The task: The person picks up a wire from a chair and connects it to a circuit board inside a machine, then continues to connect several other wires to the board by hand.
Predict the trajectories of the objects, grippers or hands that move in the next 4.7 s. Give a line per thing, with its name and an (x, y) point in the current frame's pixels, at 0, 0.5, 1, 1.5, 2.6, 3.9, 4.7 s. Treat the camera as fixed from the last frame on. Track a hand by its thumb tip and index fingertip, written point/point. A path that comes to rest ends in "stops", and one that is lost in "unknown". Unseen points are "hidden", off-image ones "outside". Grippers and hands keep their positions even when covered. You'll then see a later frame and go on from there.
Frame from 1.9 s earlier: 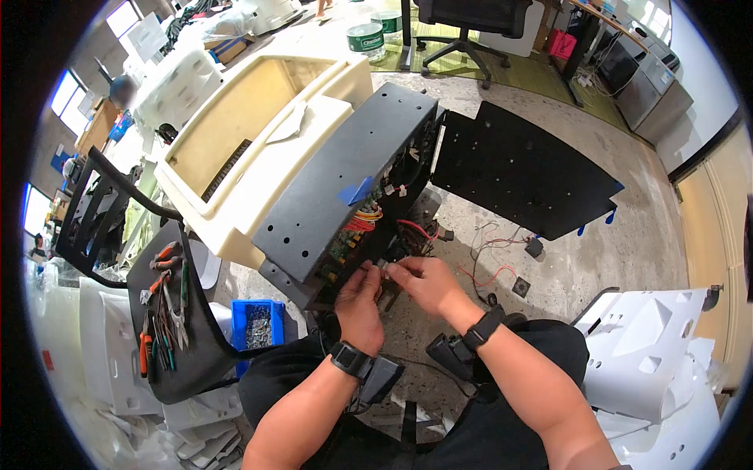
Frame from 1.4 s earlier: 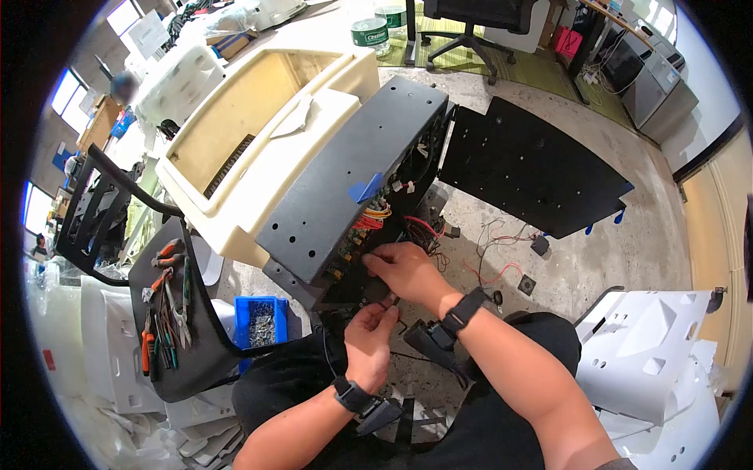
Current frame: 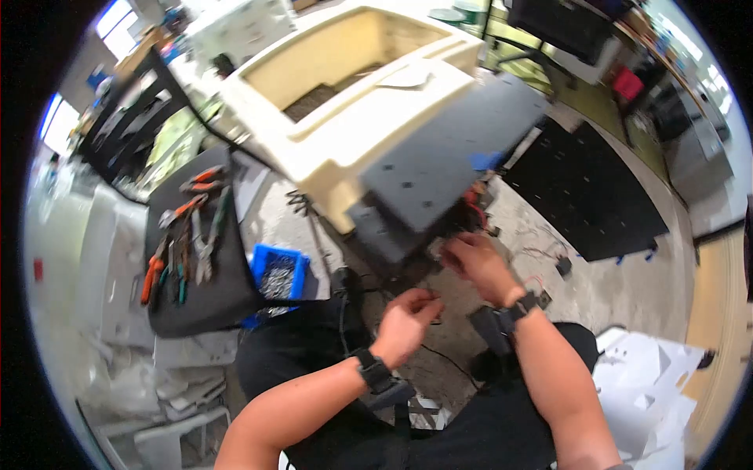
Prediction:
thin black hex key: (432, 298) (345, 321) (380, 329) (416, 335) (428, 318) (474, 251) (505, 237)
left hand: (439, 304)/(438, 300) (357, 334)/(358, 325) (339, 329)/(340, 321) (424, 339)/(422, 333) (437, 326)/(436, 320) (467, 239)/(464, 240) (489, 202)/(487, 201)
right hand: (447, 248)/(443, 253) (362, 312)/(368, 315) (337, 295)/(338, 296) (440, 247)/(433, 230) (434, 222)/(431, 220) (483, 253)/(473, 261) (518, 228)/(502, 234)

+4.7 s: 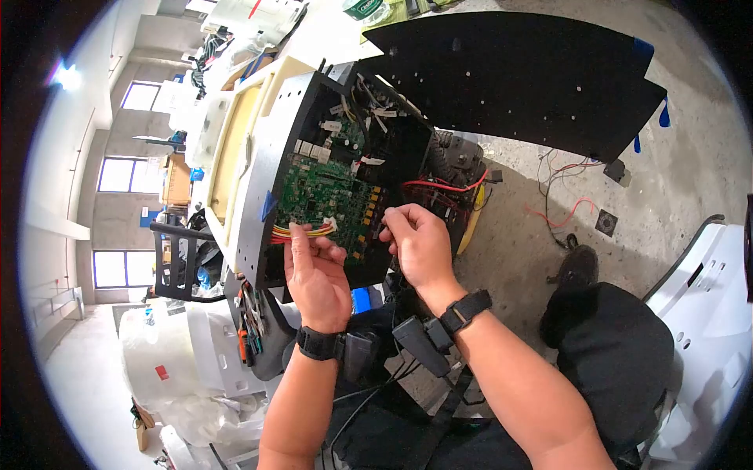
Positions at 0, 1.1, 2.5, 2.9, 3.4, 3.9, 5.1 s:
thin black hex key: (381, 228) hidden hidden (386, 193) (387, 190) (387, 189) hidden
red and yellow wire bundle with white connectors: (304, 233) (280, 271) (303, 227) stops
left hand: (294, 232)/(306, 225) (265, 260)/(280, 271) (368, 248)/(370, 235) (371, 217)/(368, 194) (373, 210)/(370, 187) (373, 209)/(372, 185) (373, 205)/(381, 187)
right hand: (388, 211)/(384, 224) (347, 224)/(349, 235) (399, 191)/(397, 199) (397, 189)/(397, 196) (402, 190)/(399, 197) (401, 190)/(399, 197) (396, 175)/(393, 192)

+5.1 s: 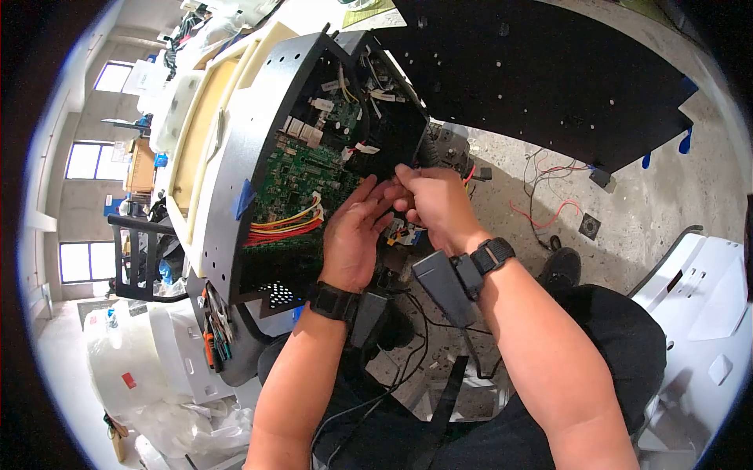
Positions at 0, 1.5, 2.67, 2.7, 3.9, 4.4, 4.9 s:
thin black hex key: hidden (379, 166) (391, 178) (392, 178) (389, 176) stops
left hand: (368, 201)/(373, 180) (369, 161)/(385, 167) (367, 164)/(376, 167) (366, 164)/(376, 168) (373, 166)/(383, 171) (373, 168)/(381, 166) (370, 168)/(381, 164)
right hand: (399, 168)/(393, 187) (385, 169)/(395, 190) (393, 187)/(403, 178) (394, 189)/(403, 177) (393, 188)/(408, 184) (385, 180)/(403, 181) (385, 176)/(394, 195)

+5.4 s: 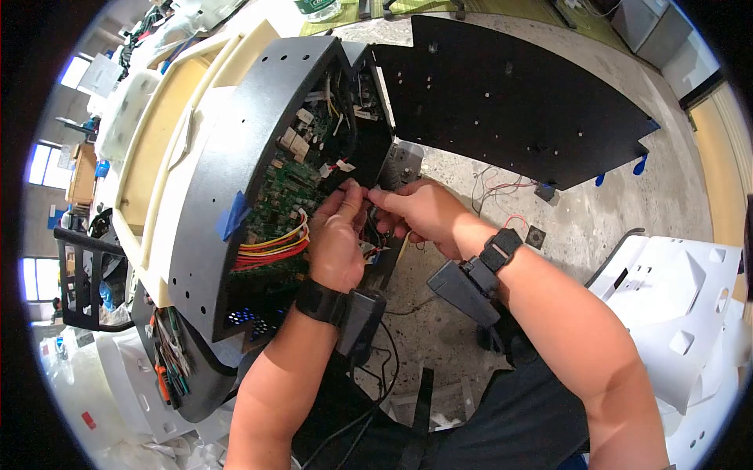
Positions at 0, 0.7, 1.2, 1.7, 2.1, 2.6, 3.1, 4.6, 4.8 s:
right hand: (373, 197)/(389, 220) (376, 207)/(384, 205) (371, 197)/(381, 216) (368, 189)/(367, 215) (373, 209)/(383, 209) (367, 191)/(371, 201) (373, 213)/(384, 197) (372, 184)/(369, 201) (368, 201)/(366, 211)

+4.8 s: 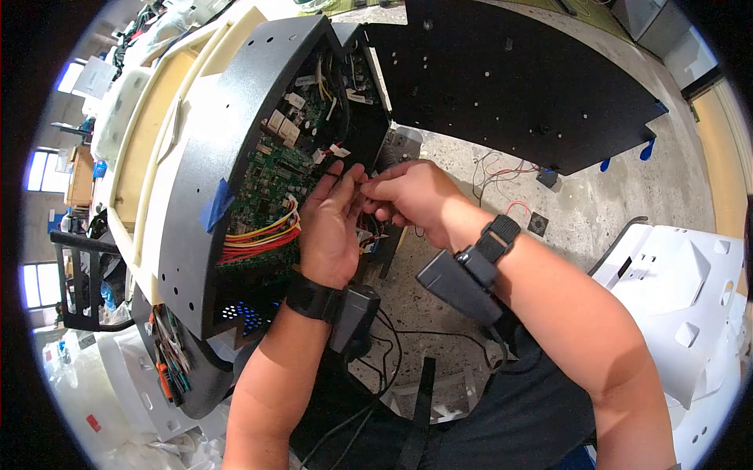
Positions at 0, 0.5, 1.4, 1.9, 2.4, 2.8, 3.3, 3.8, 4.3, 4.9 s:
thin black hex key: (359, 184) (359, 182) (380, 194) (357, 190) (341, 166) (323, 165) (326, 145) (349, 166) (369, 180) (348, 171)
left hand: (341, 173)/(347, 164) (344, 175)/(344, 167) (345, 239)/(339, 227) (304, 294)/(267, 275) (301, 292)/(271, 272) (297, 291)/(270, 272) (303, 317)/(287, 286) (262, 304)/(252, 280) (283, 307)/(228, 276) (281, 304)/(221, 275)
right hand: (363, 187)/(361, 197) (368, 166)/(377, 192) (390, 198)/(396, 207) (376, 199)/(378, 202) (368, 170)/(371, 175) (353, 167)/(355, 170) (365, 147)/(364, 148) (389, 170)/(385, 170) (404, 180)/(400, 181) (385, 177)/(379, 180)

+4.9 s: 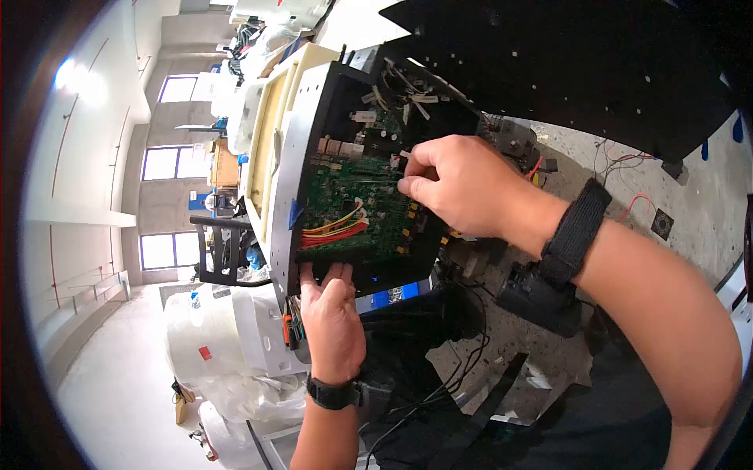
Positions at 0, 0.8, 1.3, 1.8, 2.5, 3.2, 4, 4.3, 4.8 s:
thin black hex key: (380, 183) (328, 271) hidden hidden (419, 202) (431, 229) (444, 222) (444, 216) (451, 199)
red and yellow wire bundle with white connectors: (334, 229) (330, 250) (334, 245) (304, 265) (308, 285) (336, 239) stops
left hand: (340, 279)/(311, 255) (364, 281)/(319, 254) (328, 280)/(328, 233) (294, 264)/(305, 272) (295, 285)/(315, 259) (410, 282)/(369, 264) (399, 259)/(379, 247) (385, 257)/(368, 243) (376, 257)/(379, 248)
right hand: (410, 186)/(416, 186) (370, 264)/(374, 258) (378, 260)/(382, 257) (437, 185)/(447, 191) (440, 204)/(442, 207) (455, 229)/(464, 232) (462, 227)/(469, 231) (466, 217)/(472, 220) (472, 201)/(480, 208)

